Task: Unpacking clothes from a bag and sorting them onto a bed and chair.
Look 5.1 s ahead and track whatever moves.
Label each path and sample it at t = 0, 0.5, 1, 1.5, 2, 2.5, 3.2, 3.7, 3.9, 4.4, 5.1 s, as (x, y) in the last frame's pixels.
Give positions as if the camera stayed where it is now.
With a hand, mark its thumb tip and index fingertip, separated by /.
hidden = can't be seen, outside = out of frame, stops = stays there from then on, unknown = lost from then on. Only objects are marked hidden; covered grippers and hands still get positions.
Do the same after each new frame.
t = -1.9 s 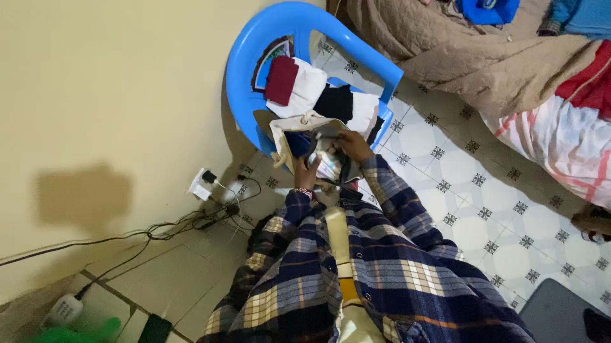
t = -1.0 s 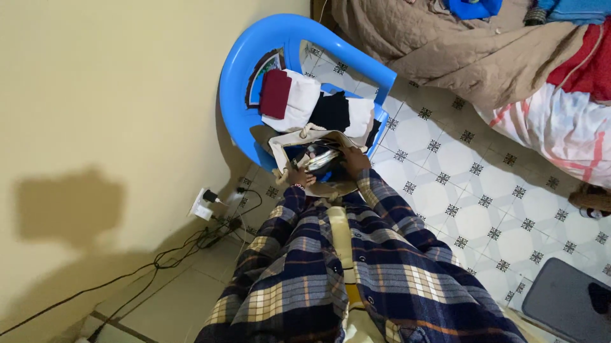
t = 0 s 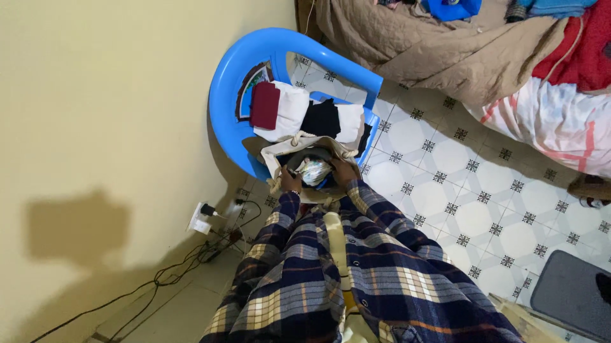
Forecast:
dark grey zip pouch: (311, 167) (314, 163) (311, 187) stops
left hand: (301, 171)/(284, 161) (297, 168)/(282, 158) (343, 163)/(338, 155) (367, 174)/(363, 169) (365, 151)/(365, 165) (374, 145)/(376, 157) (355, 111)/(366, 115) (355, 97)/(371, 114) (350, 69)/(370, 74) (423, 108)/(401, 63) (424, 80)/(426, 65)
right hand: (335, 169)/(329, 157) (339, 166)/(338, 152) (342, 163)/(333, 150) (330, 190)/(341, 155) (380, 181)/(387, 156) (400, 182)/(395, 156) (373, 156)/(400, 133) (338, 162)/(347, 129) (369, 128)/(367, 110) (415, 64)/(427, 35) (414, 106)/(416, 90)

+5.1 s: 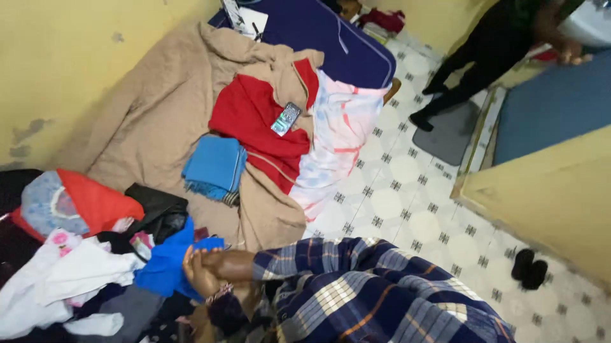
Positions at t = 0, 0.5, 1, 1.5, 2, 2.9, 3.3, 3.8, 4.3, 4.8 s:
small oval mirror: hidden (518, 73) (518, 73) (412, 138) (264, 295) outside outside outside outside outside
left hand: (198, 254)/(191, 246) (176, 259)/(176, 252) (170, 258)/(172, 252) (173, 272)/(182, 262) (189, 306)/(202, 288) outside outside outside outside outside
right hand: (212, 270)/(201, 265) (328, 167)/(310, 164) (474, 136)/(444, 117) (439, 142)/(408, 119) (291, 228)/(224, 282) outside outside outside outside outside

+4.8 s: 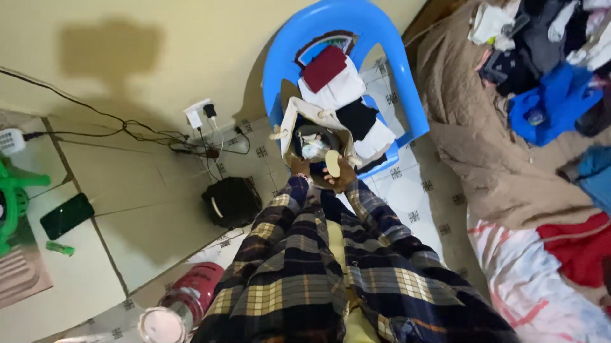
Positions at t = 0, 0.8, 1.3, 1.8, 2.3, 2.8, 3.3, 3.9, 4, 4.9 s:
cream tote bag with rope handles: (316, 143) (323, 156) stops
dark grey zip pouch: (313, 144) (325, 144) (329, 145) (330, 146) (329, 149) (325, 145) (323, 146) stops
small oval mirror: (333, 163) (328, 149) (330, 149) (327, 144) (331, 154) (327, 151) hidden hidden hidden hidden
left hand: (313, 154)/(309, 156) (313, 145)/(318, 146) (326, 151)/(324, 146) (321, 147)/(326, 150) (325, 154)/(322, 150) (318, 151)/(317, 150) (314, 151)/(313, 150) (314, 153)/(311, 152) (312, 154)/(309, 152) (313, 153)/(314, 156)
right hand: (341, 156)/(328, 161) (335, 148)/(335, 146) (340, 145)/(338, 146) (323, 151)/(328, 151) (330, 166)/(337, 165) (330, 171)/(324, 160) (324, 175)/(323, 160) (325, 169)/(320, 163) (322, 172)/(319, 165) (327, 171)/(338, 166)

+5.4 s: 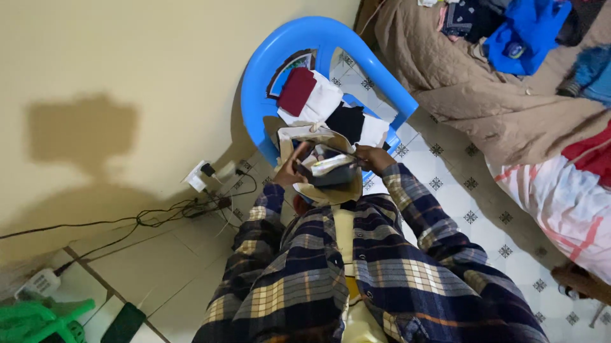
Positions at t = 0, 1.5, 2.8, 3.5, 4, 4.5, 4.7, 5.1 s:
dark grey zip pouch: (329, 167) (325, 164) (319, 150) (321, 158) (321, 155) (318, 155) stops
small oval mirror: hidden hidden (344, 152) (328, 152) (329, 155) (323, 153) (320, 152) (318, 152)
left hand: (309, 176)/(299, 138) (314, 153)/(315, 143) (321, 162)/(299, 139) (323, 173)/(324, 163) (316, 170)/(322, 163) (316, 175)/(316, 159) (315, 170)/(315, 159) (314, 161)/(310, 156)
right hand: (356, 164)/(354, 159) (344, 165)/(341, 162) (352, 150)/(351, 148) (337, 152)/(333, 147) (344, 151)/(341, 149) (335, 155)/(329, 149) (328, 160)/(322, 152) (326, 152)/(327, 145)

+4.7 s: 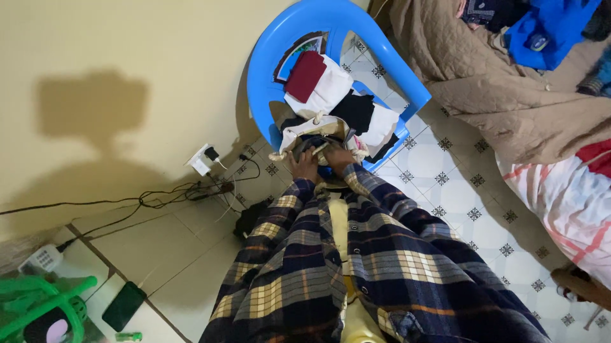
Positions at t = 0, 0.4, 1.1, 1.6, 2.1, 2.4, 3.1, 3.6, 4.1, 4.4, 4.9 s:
dark grey zip pouch: (317, 152) (317, 153) (318, 153) (319, 152) (320, 152) (322, 154) (325, 160) (323, 161) (323, 154) (322, 153) (331, 149)
left hand: (316, 167)/(316, 156) (315, 158)/(311, 152) (307, 161)/(307, 159) (303, 165)/(307, 162) (305, 165)/(306, 160) (312, 171)/(298, 142) (307, 148)/(306, 138) (304, 139)/(303, 135) (309, 152)/(311, 143) (309, 151)/(310, 144) (313, 152)/(317, 140)
right hand: (330, 157)/(325, 148) (328, 149)/(330, 142) (321, 159)/(320, 154) (323, 166)/(318, 157) (322, 174)/(315, 157) (337, 153)/(335, 142) (324, 154)/(328, 136) (327, 149)/(334, 147) (302, 148)/(309, 137) (305, 147)/(309, 140) (329, 128)/(344, 131)

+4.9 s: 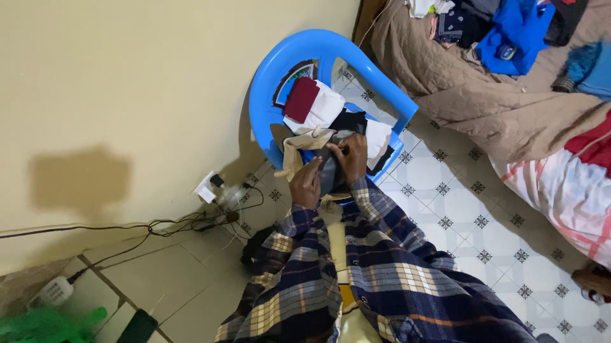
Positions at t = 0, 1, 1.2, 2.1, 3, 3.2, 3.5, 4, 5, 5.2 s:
cream tote bag with rope handles: (310, 160) (310, 160) (310, 160) (310, 166) (329, 163) stops
dark grey zip pouch: (332, 165) (327, 156) (334, 134) (327, 148) (334, 159) (349, 149) (377, 154) (394, 161) (381, 164) (372, 160)
blue folded cloth: hidden hidden (319, 165) (319, 165) (319, 165) (319, 165) (330, 162) (319, 165) (336, 169) (334, 166)
left hand: (315, 169)/(318, 158) (296, 149)/(292, 134) (296, 143)/(284, 132) (297, 170)/(284, 172) (331, 202)/(322, 206) (336, 196)/(326, 192) (343, 190)/(342, 181) (337, 192)/(335, 182) (326, 157)/(328, 153) (327, 165)/(323, 162)
right hand: (328, 145)/(344, 147) (347, 165)/(344, 145) (346, 146)/(349, 131) (327, 161)/(342, 130) (352, 178)/(340, 147) (354, 172)/(359, 139) (372, 175)/(391, 142) (387, 183)/(411, 153) (373, 182)/(396, 152) (365, 178)/(387, 147)

